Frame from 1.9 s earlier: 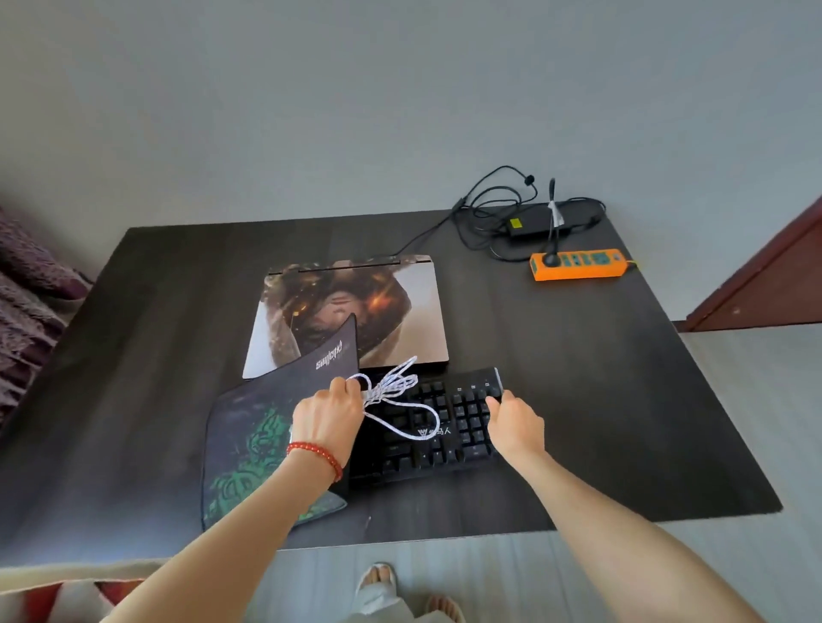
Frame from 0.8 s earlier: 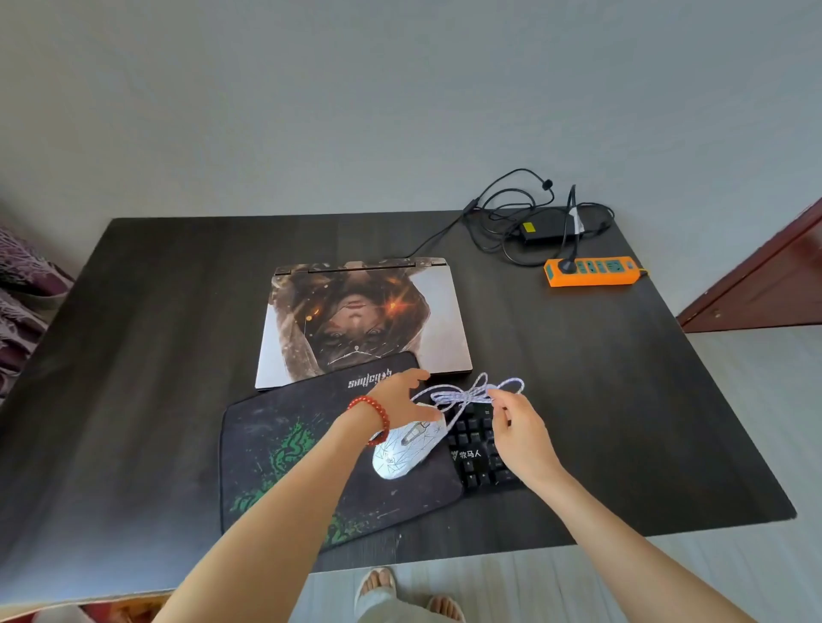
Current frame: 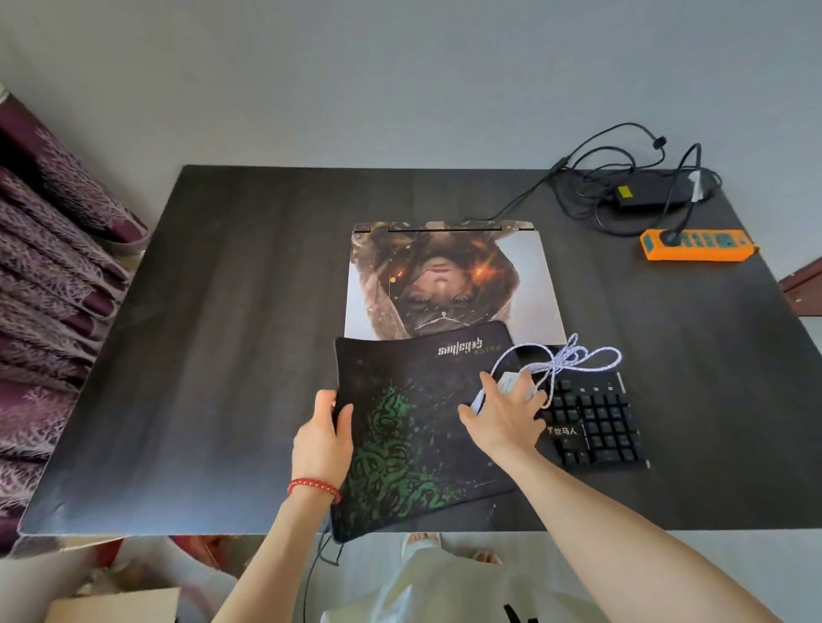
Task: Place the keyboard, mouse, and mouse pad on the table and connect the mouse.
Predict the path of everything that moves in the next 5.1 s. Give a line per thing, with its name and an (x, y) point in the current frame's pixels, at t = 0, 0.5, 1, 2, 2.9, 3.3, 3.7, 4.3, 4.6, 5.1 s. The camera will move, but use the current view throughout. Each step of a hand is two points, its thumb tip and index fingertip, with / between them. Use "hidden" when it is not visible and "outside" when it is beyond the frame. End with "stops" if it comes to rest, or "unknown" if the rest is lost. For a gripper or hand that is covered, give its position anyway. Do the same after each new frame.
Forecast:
white wired mouse: (503, 398) (603, 388) outside (719, 332) outside (716, 342) (723, 341) (733, 317) stops
black and green mouse pad: (421, 428) (480, 413) outside (718, 360) stops
white braided mouse cable: (569, 357) (630, 327) outside (695, 310) (694, 149) (623, 221) (623, 221) (623, 221) (623, 216) (603, 212)
left hand: (345, 404)/(336, 404) (477, 330)/(474, 320) outside (624, 328)/(607, 317) (771, 177)/(784, 179) (611, 306)/(605, 303) (633, 331)/(624, 302) (627, 328)/(621, 297) (556, 284)/(546, 261) (545, 275)/(525, 250)
right hand: (463, 403)/(484, 374) (586, 356)/(598, 328) outside (683, 344)/(676, 315) (776, 252)/outside (691, 362)/(723, 344) (694, 359)/(736, 352) (699, 317)/(729, 294) (618, 259)/(602, 229) (594, 239)/(592, 228)

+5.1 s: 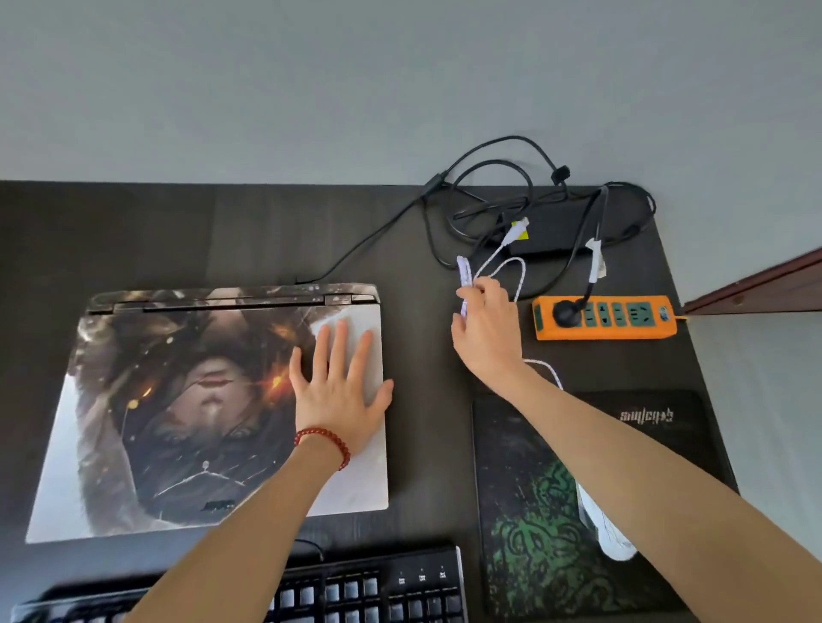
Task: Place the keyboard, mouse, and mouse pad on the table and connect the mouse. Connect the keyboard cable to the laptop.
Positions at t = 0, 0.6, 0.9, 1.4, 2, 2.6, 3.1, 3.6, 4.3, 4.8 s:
white braided mouse cable: (475, 276) (455, 403) (455, 410) (474, 476) (473, 490) (473, 493) (470, 487) (467, 482) (469, 462) (469, 462)
left hand: (383, 377)/(362, 331) (365, 366)/(360, 337) (365, 367)/(361, 336) (362, 371)/(360, 336) (359, 370)/(356, 339) (362, 367)/(356, 338) (364, 367)/(357, 338) (360, 367)/(358, 339) outside outside
right hand: (461, 315)/(462, 293) (451, 314)/(485, 318) (448, 325)/(447, 318) (417, 386)/(414, 367) (409, 398)/(401, 386) (412, 405)/(403, 396) (413, 408)/(401, 396) (405, 409)/(397, 397) outside outside

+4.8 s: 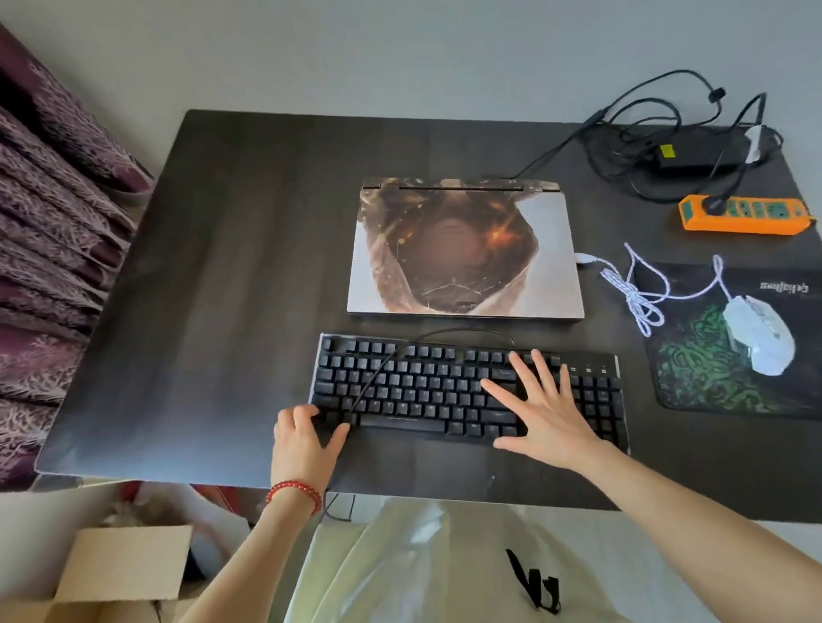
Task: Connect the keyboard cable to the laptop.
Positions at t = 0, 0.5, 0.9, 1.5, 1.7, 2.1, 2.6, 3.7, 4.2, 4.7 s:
black keyboard cable: (375, 376) (293, 421) (296, 379) (280, 296) (210, 271) outside outside outside outside outside
left hand: (342, 425)/(316, 411) (293, 427)/(298, 432) (287, 388)/(291, 384) (205, 372)/(218, 379) (171, 326)/(192, 325) outside unknown
right hand: (493, 440)/(484, 376) (414, 433)/(407, 359) (430, 442)/(411, 376) (407, 242)/(393, 232) (294, 251)/(255, 190) outside outside outside outside outside

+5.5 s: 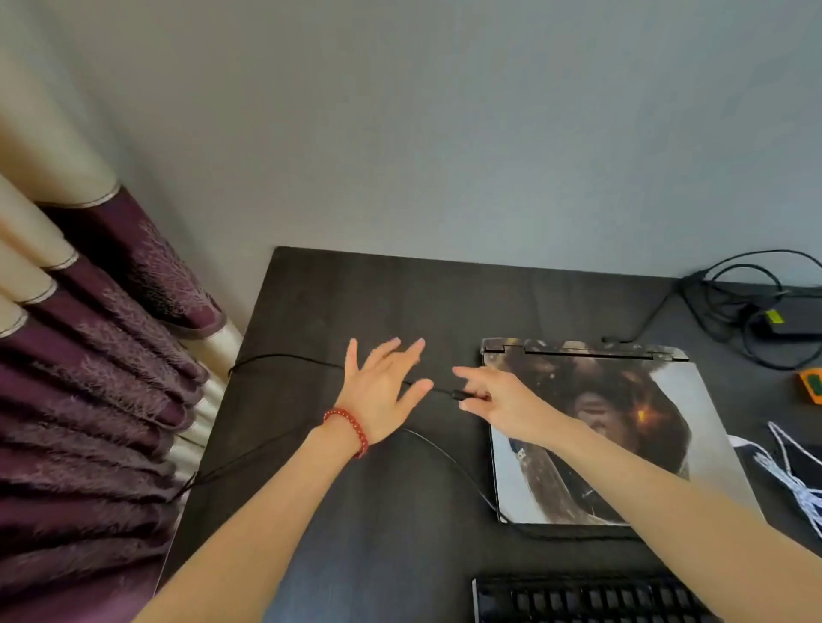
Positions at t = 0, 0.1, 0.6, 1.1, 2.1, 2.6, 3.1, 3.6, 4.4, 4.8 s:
black keyboard cable: (302, 360) (319, 374) (332, 429) (327, 476) (341, 456) (349, 452) (348, 447) (350, 448) (347, 441) (331, 446)
left hand: (420, 378)/(421, 347) (421, 393)/(424, 399) (446, 435)/(455, 428) (452, 460)/(455, 462) (466, 441)/(465, 435) (470, 445)/(474, 431) (468, 442)/(476, 424) (469, 444)/(473, 430) (478, 440)/(481, 428) (486, 438)/(480, 413)
right hand: (462, 402)/(452, 371) (467, 412)/(459, 394) (491, 438)/(484, 414) (507, 538)/(486, 521) (513, 444)/(515, 412) (514, 444)/(514, 412) (512, 444)/(514, 412) (512, 445)/(514, 414) (510, 444)/(514, 413) (550, 456)/(542, 434)

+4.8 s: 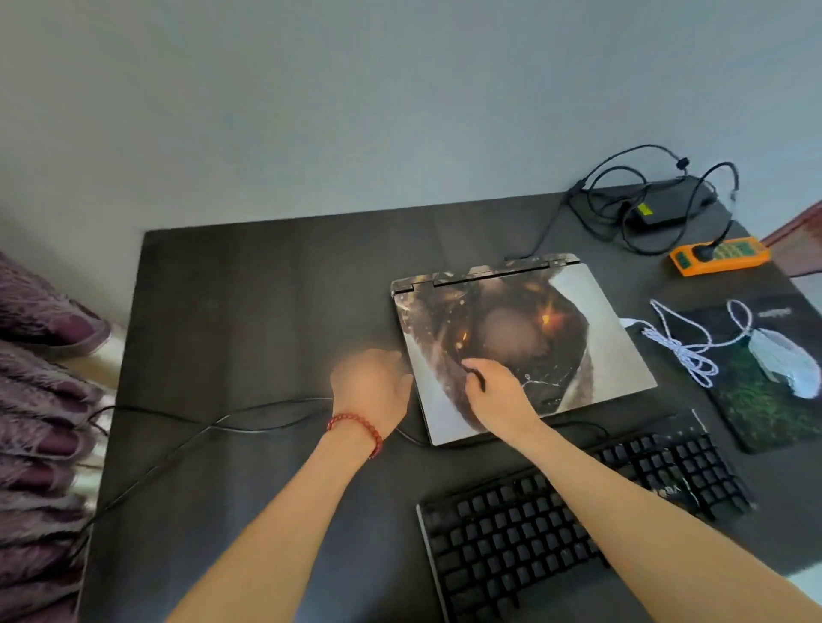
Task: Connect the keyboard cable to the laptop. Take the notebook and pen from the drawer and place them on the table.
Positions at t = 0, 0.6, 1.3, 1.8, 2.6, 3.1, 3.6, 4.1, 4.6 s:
left hand: (405, 370)/(398, 348) outside unknown
right hand: (470, 372)/(462, 354) outside unknown

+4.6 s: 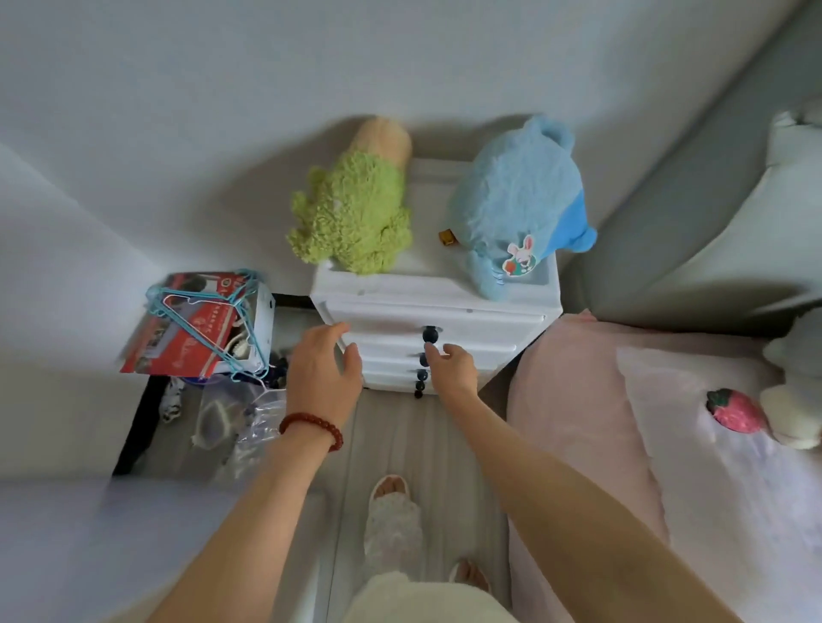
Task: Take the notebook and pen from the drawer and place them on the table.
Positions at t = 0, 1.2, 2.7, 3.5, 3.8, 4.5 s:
white drawer with black knob: (430, 331) (426, 387) (449, 401) (449, 401) (449, 401) (413, 400)
lavender notebook: hidden (387, 344) (400, 352) (414, 360) (409, 342) (309, 261)
black pen: hidden (438, 348) (448, 349) (412, 335) (392, 331) (302, 303)
left hand: (350, 344)/(346, 325) (364, 424)/(372, 405) (383, 356)/(357, 324) (375, 361)/(374, 337) (409, 310)/(402, 328) (303, 305)/(289, 290)
right hand: (429, 342)/(443, 345) (456, 430)/(453, 408) (455, 379)/(460, 376) (435, 378)/(424, 362) (427, 368)/(410, 341) (438, 446)/(384, 424)

